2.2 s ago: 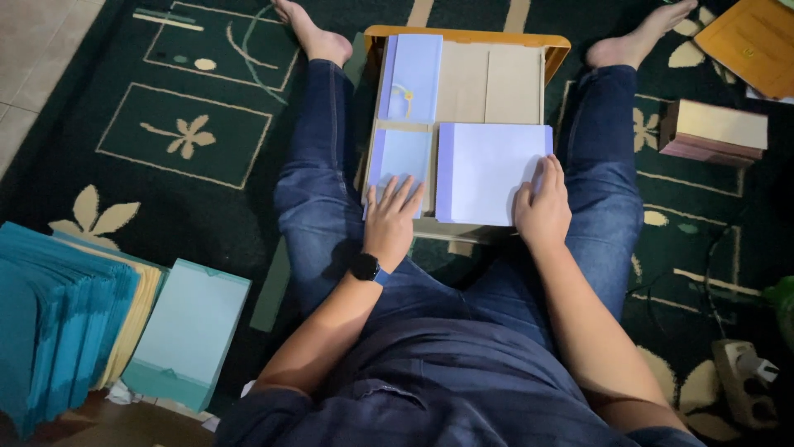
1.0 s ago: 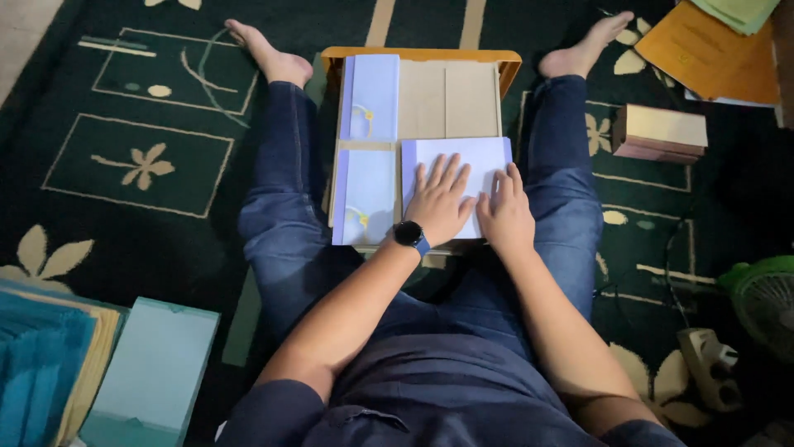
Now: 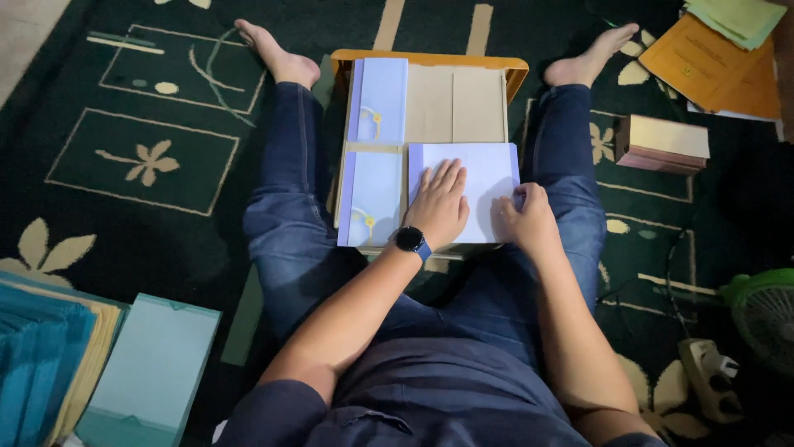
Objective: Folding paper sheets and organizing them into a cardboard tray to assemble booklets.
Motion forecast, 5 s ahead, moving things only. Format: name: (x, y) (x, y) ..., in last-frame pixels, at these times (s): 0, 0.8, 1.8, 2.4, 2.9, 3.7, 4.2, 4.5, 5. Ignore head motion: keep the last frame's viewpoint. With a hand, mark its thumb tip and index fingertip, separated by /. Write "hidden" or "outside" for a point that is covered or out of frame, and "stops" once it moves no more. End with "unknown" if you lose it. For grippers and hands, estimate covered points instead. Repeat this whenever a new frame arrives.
left hand: (464, 198)/(465, 170) (466, 177)/(468, 184) (455, 193)/(456, 164) (451, 191)/(445, 162) stops
right hand: (504, 202)/(520, 193) (500, 198)/(493, 186) (467, 211)/(460, 192) (465, 185)/(458, 157) (454, 185)/(458, 157) (459, 189)/(458, 159) (474, 226)/(462, 189) (474, 223)/(461, 187) (461, 186)/(455, 152)

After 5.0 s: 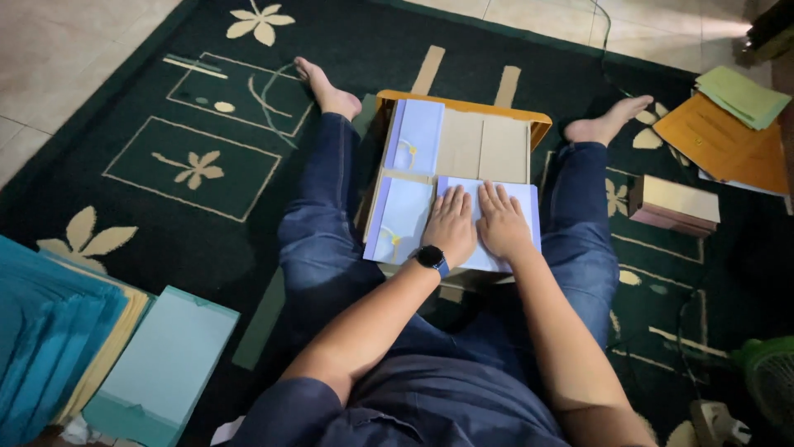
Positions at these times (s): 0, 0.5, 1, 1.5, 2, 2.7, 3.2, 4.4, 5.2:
lavender paper sheet: (480, 223) (478, 223) (482, 225) (484, 225) (483, 225) (397, 223) stops
left hand: (469, 222)/(468, 195) (473, 222)/(470, 195) (491, 253)/(500, 229) (489, 276)/(495, 262) (473, 253)/(499, 224) (405, 258)/(421, 236) (495, 239)/(506, 216) (475, 221)/(462, 201) (503, 235)/(507, 214)
right hand: (483, 219)/(480, 188) (487, 224)/(478, 192) (505, 249)/(509, 217) (513, 248)/(518, 217) (514, 247)/(520, 217) (515, 247)/(518, 218) (513, 245)/(518, 216) (527, 239)/(541, 219) (533, 241)/(549, 225)

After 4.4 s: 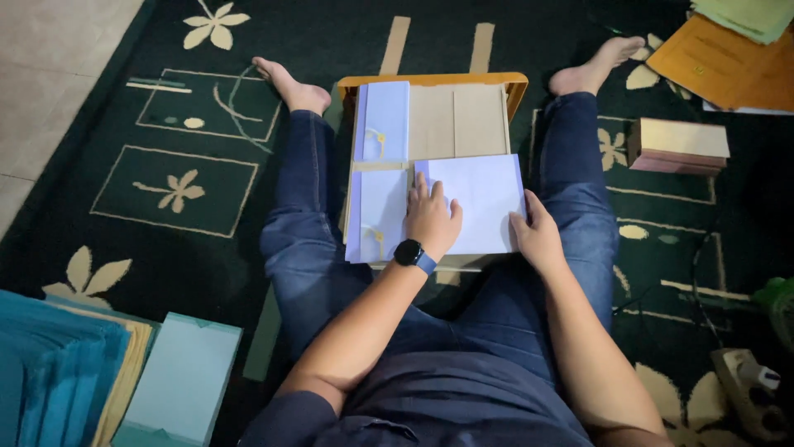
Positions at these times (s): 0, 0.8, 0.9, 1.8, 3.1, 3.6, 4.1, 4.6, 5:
left hand: (453, 204)/(439, 185) (485, 214)/(488, 191) (488, 214)/(486, 192) (471, 196)/(479, 192) (466, 212)/(465, 184) (464, 212)/(462, 182) (462, 212)/(463, 183) (462, 212)/(463, 184) (471, 216)/(471, 188)
right hand: (513, 213)/(527, 188) (520, 214)/(536, 194) (523, 210)/(536, 193) (552, 209)/(535, 186) (485, 211)/(469, 180) (481, 194)/(467, 167) (482, 201)/(468, 173) (483, 210)/(472, 180) (490, 233)/(491, 203)

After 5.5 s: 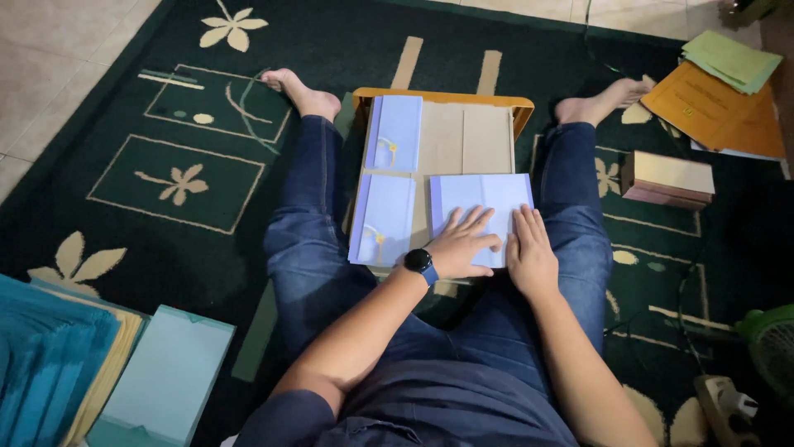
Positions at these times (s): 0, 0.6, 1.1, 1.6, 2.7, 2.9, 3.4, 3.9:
lavender paper sheet: (479, 221) (479, 221) (459, 215) (388, 221) stops
left hand: (495, 275)/(493, 252) (496, 273)/(495, 252) (453, 247)/(475, 227) (382, 259)/(401, 236) (495, 238)/(492, 206) (495, 237)/(488, 205) stops
right hand: (512, 238)/(516, 213) (517, 238)/(516, 213) (516, 239)/(515, 213) (517, 238)/(514, 212) (512, 239)/(515, 214) (512, 238)/(516, 213) (513, 237)/(516, 215) (537, 227)/(532, 218)

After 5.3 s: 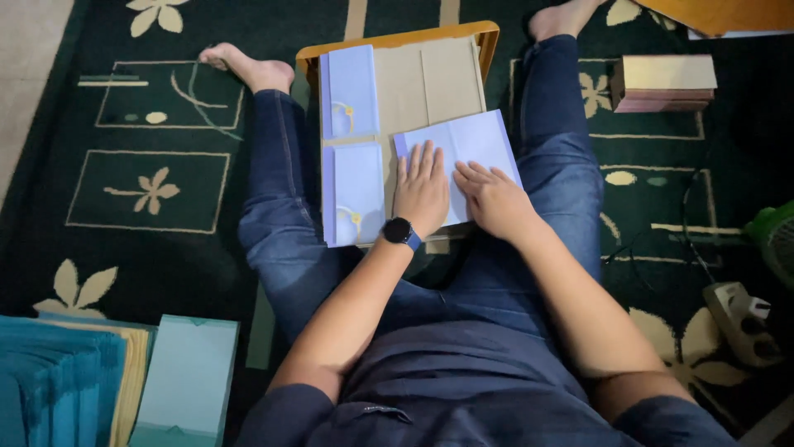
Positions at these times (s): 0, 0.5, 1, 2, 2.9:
lavender paper sheet: (454, 171) (450, 173) (447, 177) (448, 177) (439, 179)
left hand: (442, 181)/(440, 151) (440, 180)/(435, 150) (438, 181)/(433, 150) (481, 225)/(473, 213) (449, 203)/(465, 189)
right hand: (470, 195)/(450, 173) (459, 175)/(443, 146) (456, 157)/(437, 131) (501, 185)/(481, 168) (501, 183)/(481, 163)

